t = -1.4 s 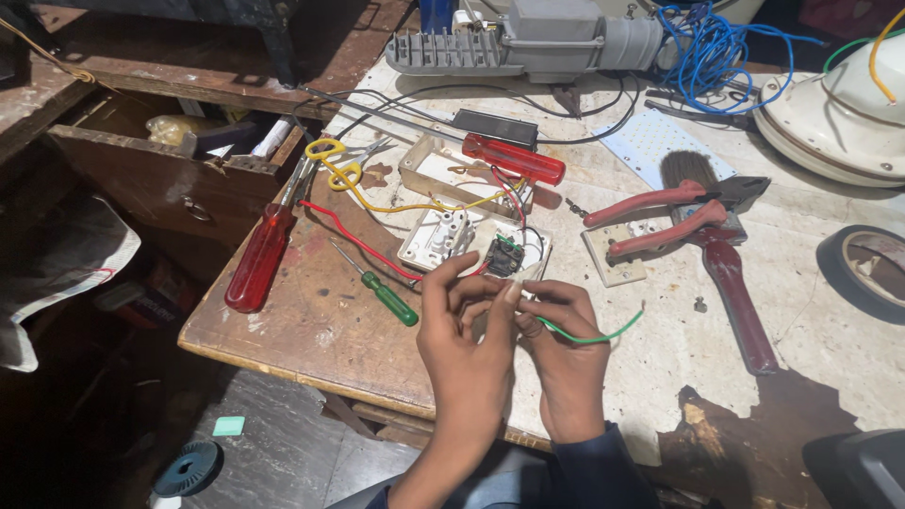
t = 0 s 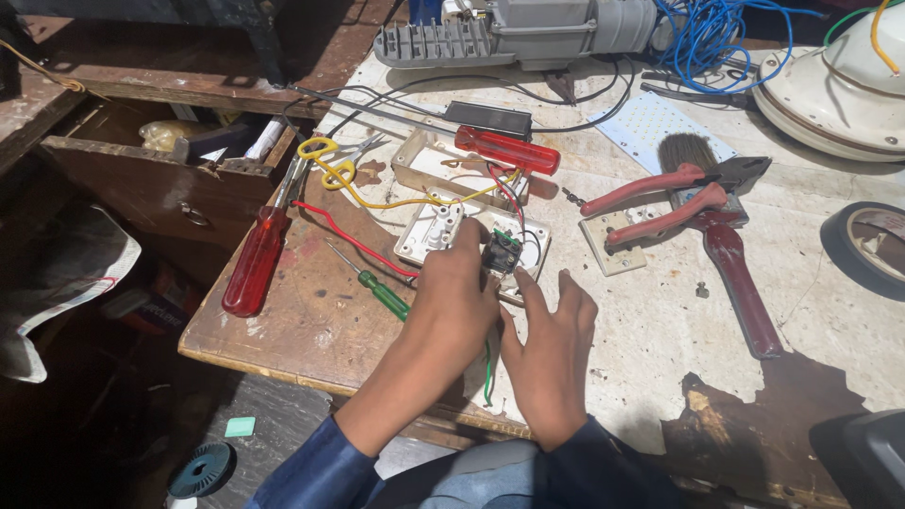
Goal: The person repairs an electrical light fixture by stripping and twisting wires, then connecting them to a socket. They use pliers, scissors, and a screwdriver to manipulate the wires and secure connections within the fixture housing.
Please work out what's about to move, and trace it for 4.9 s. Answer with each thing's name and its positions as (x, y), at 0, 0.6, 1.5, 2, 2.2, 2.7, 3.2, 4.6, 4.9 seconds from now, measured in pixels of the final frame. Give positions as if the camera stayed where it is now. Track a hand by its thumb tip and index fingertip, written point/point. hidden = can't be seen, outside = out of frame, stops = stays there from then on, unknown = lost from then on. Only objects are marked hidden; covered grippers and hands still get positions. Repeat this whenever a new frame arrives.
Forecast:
short green wire: (489, 370) (506, 372) (506, 359) (511, 368) (510, 364) (518, 361) (520, 360) (519, 356) (521, 353)
left hand: (488, 278)/(477, 245) (496, 276)/(487, 247) (491, 275)/(479, 226) (496, 281)/(488, 225) (493, 272)/(481, 222) (501, 275)/(494, 219) (509, 268)/(502, 211) (503, 268)/(496, 210) (504, 267)/(493, 210)
right hand: (504, 315)/(519, 272) (511, 329)/(520, 270) (508, 327)/(520, 264) (515, 324)/(521, 265) (513, 320)/(520, 264) (516, 332)/(522, 265) (516, 324)/(521, 268) (520, 310)/(520, 264) (520, 308)/(518, 263)

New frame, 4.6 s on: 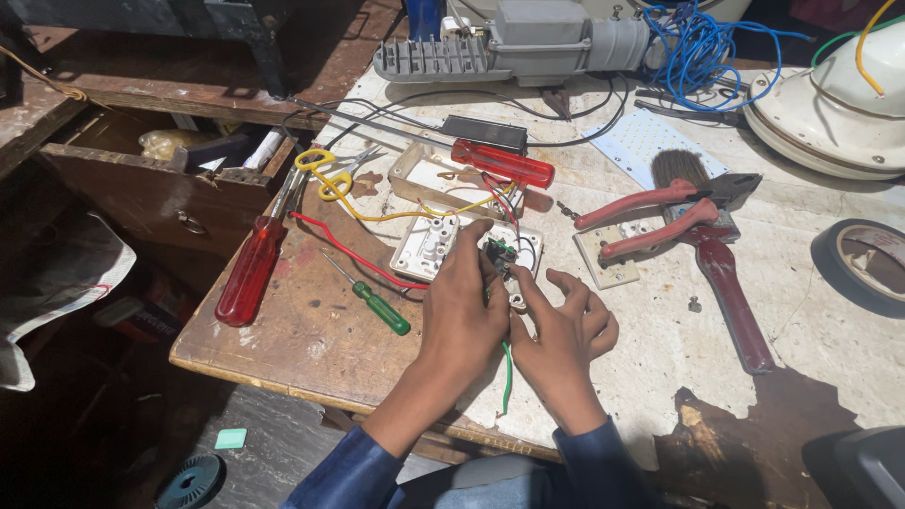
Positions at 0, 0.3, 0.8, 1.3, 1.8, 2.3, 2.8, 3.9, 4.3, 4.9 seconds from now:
short green wire: (509, 368) (511, 364) (474, 340) (437, 315) (399, 290) hidden hidden hidden (437, 135) (477, 125)
white socket and switch plate: (465, 254) (466, 251) (466, 251) (466, 252) (467, 253) (480, 266) (477, 264) (484, 253) stops
small metal screw: hidden hidden hidden (524, 311) (519, 304) (538, 358) stops
left hand: (494, 279)/(487, 221) (496, 278)/(485, 222) (492, 296)/(491, 222) (483, 306)/(497, 261) (498, 286)/(484, 279) (464, 224)/(493, 211) (493, 235)/(496, 193) (488, 230)/(513, 206) (478, 224)/(531, 179) (481, 226)/(543, 189)
right hand: (511, 322)/(512, 275) (512, 320)/(510, 274) (513, 309)/(521, 271) (520, 315)/(523, 308) (520, 313)/(526, 305) (527, 274)/(543, 258) (524, 265)/(545, 241) (526, 257)/(557, 209) stops

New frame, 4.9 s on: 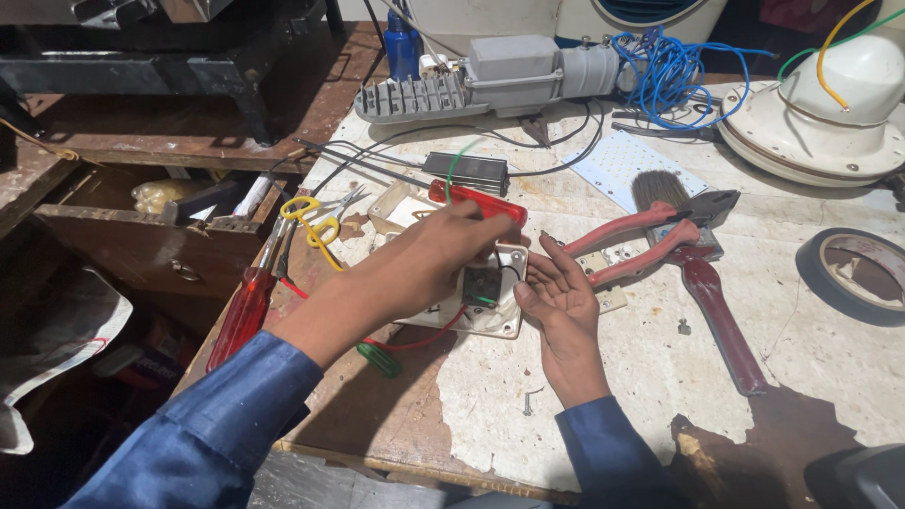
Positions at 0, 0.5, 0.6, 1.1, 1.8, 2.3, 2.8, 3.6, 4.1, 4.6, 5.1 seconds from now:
short green wire: (450, 173) (467, 170) (467, 166) (464, 174) (467, 177) (507, 176) (563, 178) (534, 171) (491, 177) (464, 191) (477, 180)
left hand: (462, 269)/(519, 231) (451, 261)/(511, 224) (455, 259)/(513, 221) (455, 270)/(519, 222) (457, 271)/(519, 229) (492, 259)/(527, 243) (519, 250)/(568, 240) (517, 253)/(548, 240) (517, 258)/(542, 243) (483, 268)/(519, 220) (489, 272)/(528, 229)
right hand: (516, 292)/(540, 240) (517, 289)/(539, 243) (517, 289)/(540, 243) (520, 289)/(539, 245) (520, 289)/(538, 246) (525, 293)/(542, 248) (533, 295)/(547, 251) (534, 289)/(541, 262) (524, 284)/(517, 270) (514, 280)/(510, 269) (512, 282)/(510, 275)

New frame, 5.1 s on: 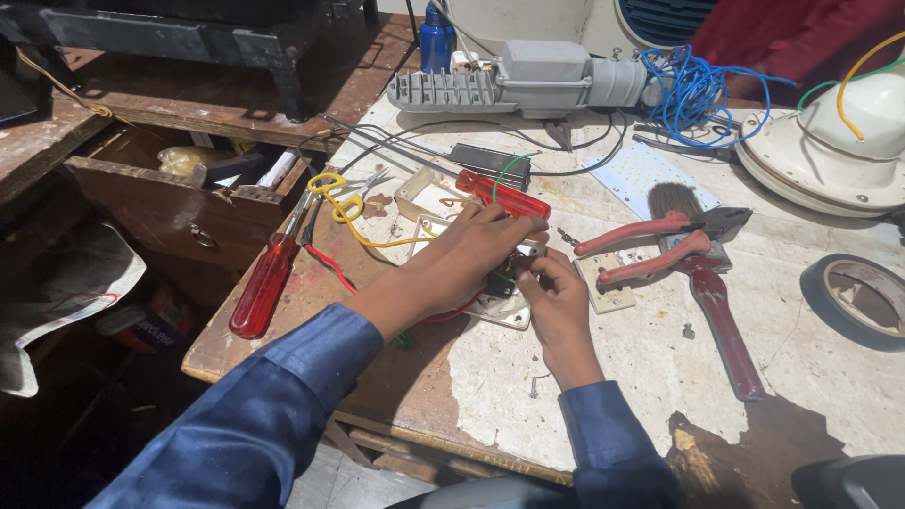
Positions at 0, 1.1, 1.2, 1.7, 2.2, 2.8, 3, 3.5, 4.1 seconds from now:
short green wire: (499, 175) (504, 192) (509, 188) (514, 197) (499, 193) (500, 200) (504, 204) (532, 211) (521, 211)
white socket and switch plate: (484, 286) (477, 289) (477, 288) (479, 286) (478, 288) (477, 290) (476, 293) (475, 299) (458, 287)
left hand: (501, 262)/(542, 225) (495, 277)/(537, 227) (497, 275)/(534, 227) (495, 278)/(536, 234) (497, 278)/(533, 235) (474, 280)/(534, 241) (472, 289)/(531, 249) (495, 284)/(527, 266) (485, 335)/(495, 285)
right hand: (519, 276)/(518, 269) (510, 298)/(513, 274) (509, 297)/(511, 271) (513, 290)/(510, 274) (514, 291)/(511, 274) (507, 307)/(508, 275) (505, 311)/(508, 273) (508, 311)/(509, 269) (515, 282)/(509, 277)

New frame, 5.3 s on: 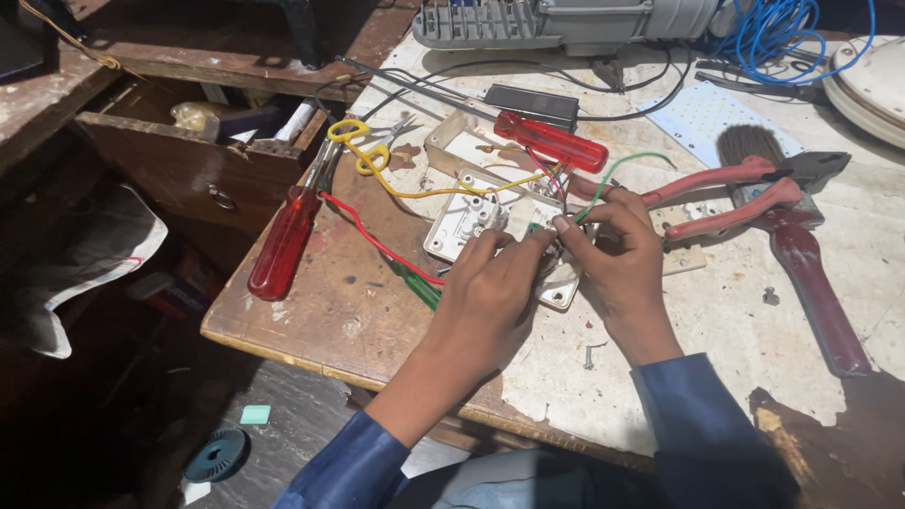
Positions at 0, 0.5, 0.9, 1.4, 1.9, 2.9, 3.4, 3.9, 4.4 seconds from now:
short green wire: (609, 173) (604, 172) (598, 181) (597, 183) (612, 188) (614, 198) stops
left hand: (529, 276)/(548, 229) (539, 290)/(563, 226) (527, 292)/(558, 221) (543, 274)/(560, 222) (564, 278)/(563, 196) (578, 249)/(569, 205) (523, 283)/(550, 223) (534, 302)/(559, 246) (531, 292)/(552, 244)
right hand: (559, 230)/(573, 226) (568, 229)/(573, 228) (571, 229)/(573, 231) (569, 227)/(575, 226) (583, 230)/(582, 234) (586, 233)/(586, 234) (577, 240)/(601, 226) (578, 243)/(585, 233) (578, 239)/(579, 233)

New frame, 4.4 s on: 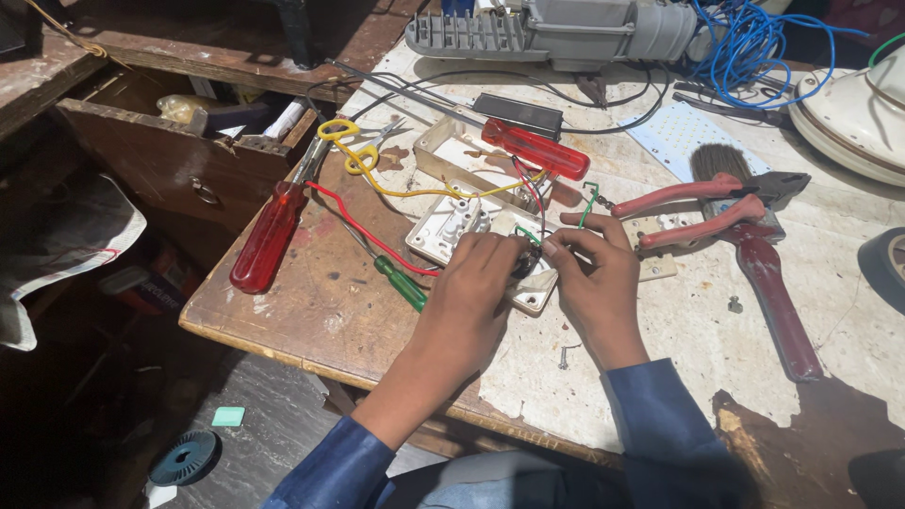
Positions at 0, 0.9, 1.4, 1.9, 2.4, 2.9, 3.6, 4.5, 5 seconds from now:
short green wire: (587, 206) (569, 199) (585, 209) (583, 210) (583, 205) (584, 206) (582, 207) (583, 215) (587, 221)
right hand: (548, 246)/(549, 240) (542, 237)/(547, 232) (545, 242)/(549, 244) (547, 241)/(550, 244) (545, 240)/(548, 246) (547, 238)/(553, 238) (545, 242)/(552, 238) (540, 253)/(542, 249) (513, 296)/(536, 250)

